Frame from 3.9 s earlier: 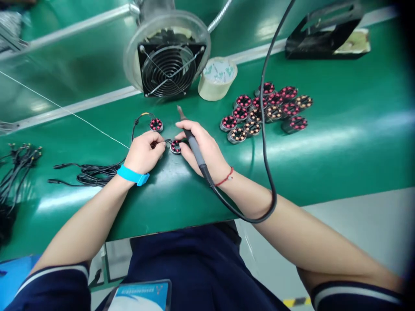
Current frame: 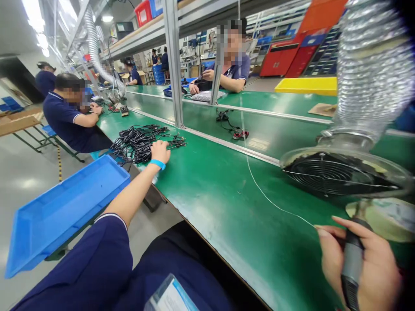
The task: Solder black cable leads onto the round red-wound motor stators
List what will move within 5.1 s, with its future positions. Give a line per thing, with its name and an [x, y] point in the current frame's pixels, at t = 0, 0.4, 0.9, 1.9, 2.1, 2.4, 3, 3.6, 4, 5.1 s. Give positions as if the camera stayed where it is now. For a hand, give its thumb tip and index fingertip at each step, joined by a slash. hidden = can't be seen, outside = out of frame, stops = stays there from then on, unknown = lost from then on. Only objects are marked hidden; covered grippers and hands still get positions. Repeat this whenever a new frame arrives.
soldering iron: [353, 257] [351, 256] [354, 262] [389, 275] outside outside outside outside outside outside
bundle of black cables: [156, 141] [158, 139] [158, 139] [191, 168] [214, 179] [236, 203] [227, 206] [228, 198] [218, 195] [235, 196]
thin silver solder wire: [253, 179] [254, 174] [250, 167] [264, 167] [280, 161] [277, 161] [275, 159] [278, 158] [274, 155] [276, 154]
left hand: [168, 151]/[168, 146] [172, 147]/[169, 141] [172, 144]/[168, 140] [213, 168]/[208, 173] [238, 197]/[235, 198] [269, 237]/[263, 240] [222, 184]/[223, 182] [229, 177]/[228, 169] [234, 177]/[237, 170] [279, 249]/[274, 251]
right hand: [316, 231]/[329, 221] [321, 232]/[331, 222] [322, 233]/[332, 221] [348, 237]/[363, 229] [379, 243]/[406, 237] [373, 241]/[394, 234] [385, 242]/[400, 233] [388, 245]/[405, 236] [388, 244]/[406, 235] [413, 249]/outside

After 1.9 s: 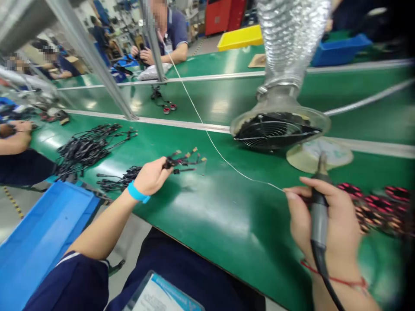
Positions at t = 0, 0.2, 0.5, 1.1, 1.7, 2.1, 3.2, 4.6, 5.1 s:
soldering iron: [319, 219] [342, 217] [339, 219] [339, 215] [344, 215] [341, 216] [368, 224] [358, 223] [312, 214]
bundle of black cables: [144, 175] [172, 177] [198, 193] [196, 194] [193, 189] [185, 187] [195, 188] [192, 187] [199, 202]
thin silver solder wire: [214, 147] [225, 137] [223, 137] [221, 134] [225, 133] [222, 131] [227, 132] [228, 133] [205, 136]
left hand: [168, 165]/[166, 170] [200, 185]/[198, 186] [233, 213]/[230, 216] [183, 177]/[187, 171] [184, 171]/[183, 160] [193, 163]/[196, 154] [241, 225]/[239, 226] [243, 219]/[244, 220] [260, 180]/[255, 185]
right hand: [288, 195]/[297, 182] [309, 192]/[326, 179] [305, 193]/[318, 181] [313, 190]/[322, 180] [315, 191]/[325, 181] [315, 191]/[326, 181] [331, 193]/[349, 185] [326, 194]/[339, 183] [297, 194]/[296, 177]

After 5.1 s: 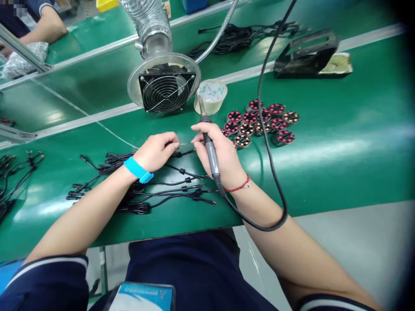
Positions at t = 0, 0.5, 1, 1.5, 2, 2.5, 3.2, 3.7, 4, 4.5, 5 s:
soldering iron: [211, 155] [229, 139] [202, 159] [196, 162] [198, 163] [192, 169] [192, 168] [194, 164] stops
round red-wound stator: [225, 134] [217, 137] [183, 153] [184, 153] [181, 150] [179, 153] [180, 154] [183, 153] stops
thin silver solder wire: [107, 130] [88, 121] stops
left hand: [178, 146]/[178, 151] [179, 174]/[178, 176] [174, 153]/[176, 154] [176, 161]/[177, 155] [174, 152]/[171, 156] [173, 147]/[168, 154] [170, 152]/[168, 156] [180, 155]/[171, 158] [177, 152]/[172, 155] [177, 152]/[173, 156] [170, 143]/[172, 143]
right hand: [199, 144]/[191, 131] [225, 133]/[218, 121] [197, 150]/[184, 139] [185, 159]/[179, 144] [180, 158]/[177, 142] [179, 161]/[172, 148] [182, 160]/[173, 146] [179, 157]/[179, 143] [178, 157]/[179, 142] [177, 157]/[180, 139] [180, 158]/[179, 141]

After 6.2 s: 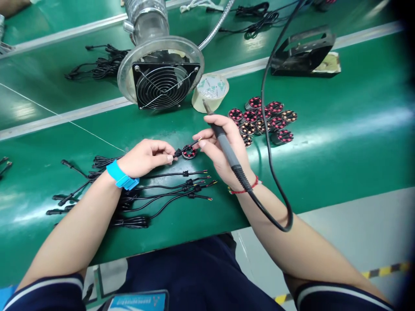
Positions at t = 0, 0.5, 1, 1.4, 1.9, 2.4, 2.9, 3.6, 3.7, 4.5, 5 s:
soldering iron: [228, 149] [232, 151] [220, 155] [217, 158] [212, 164] [215, 158] [247, 188] [241, 188] [240, 188] [231, 179] [241, 185]
thin silver solder wire: [68, 122] [68, 122] [78, 126] [78, 113] [45, 98] [55, 113] [91, 123] [106, 130] [106, 131] [103, 129] [103, 130]
left hand: [175, 160]/[174, 161] [176, 160]/[176, 166] [172, 136]/[168, 144] [183, 151]/[177, 160] [187, 157]/[183, 163] [172, 155]/[171, 157] [176, 153]/[175, 157] stops
right hand: [199, 142]/[206, 121] [200, 142]/[209, 119] [192, 147]/[197, 125] [187, 151]/[194, 127] [187, 156]/[192, 138] [194, 146]/[192, 128] [207, 172]/[213, 159] [204, 172]/[207, 163] [204, 172]/[207, 163] [201, 164]/[204, 150] [205, 170]/[208, 160]

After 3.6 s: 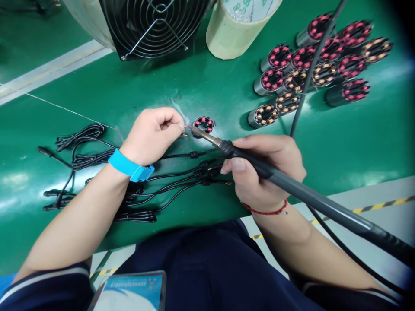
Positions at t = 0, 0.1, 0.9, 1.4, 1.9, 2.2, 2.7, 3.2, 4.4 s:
soldering iron: [295, 189] [293, 189] [278, 174] [298, 184] [286, 172] [228, 140] [221, 136] [280, 168] [300, 191]
thin silver solder wire: [65, 108] [65, 109] [58, 107] [58, 108] [54, 106] [48, 105] [36, 105] [39, 103] [59, 104]
right hand: [227, 160]/[232, 146] [227, 160]/[232, 146] [223, 150]/[229, 126] [230, 157]/[234, 141] [222, 143]/[229, 110] [200, 128]/[190, 99] [199, 123]/[190, 94] [220, 131]/[217, 97] [229, 153]/[235, 132]

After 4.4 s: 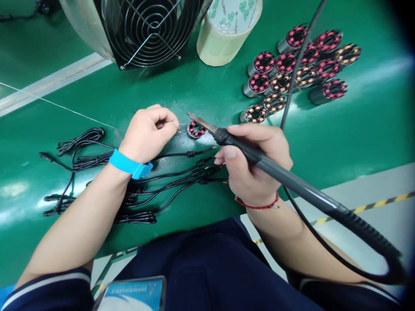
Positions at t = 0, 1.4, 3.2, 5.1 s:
soldering iron: [289, 180] [207, 138] hidden [190, 138]
thin silver solder wire: [65, 109] [42, 102] [32, 95] hidden
left hand: [173, 125]/[176, 133] [173, 126]/[175, 132] [178, 142]/[177, 147] unknown
right hand: [223, 150]/[227, 130] [192, 127]/[177, 103] unknown

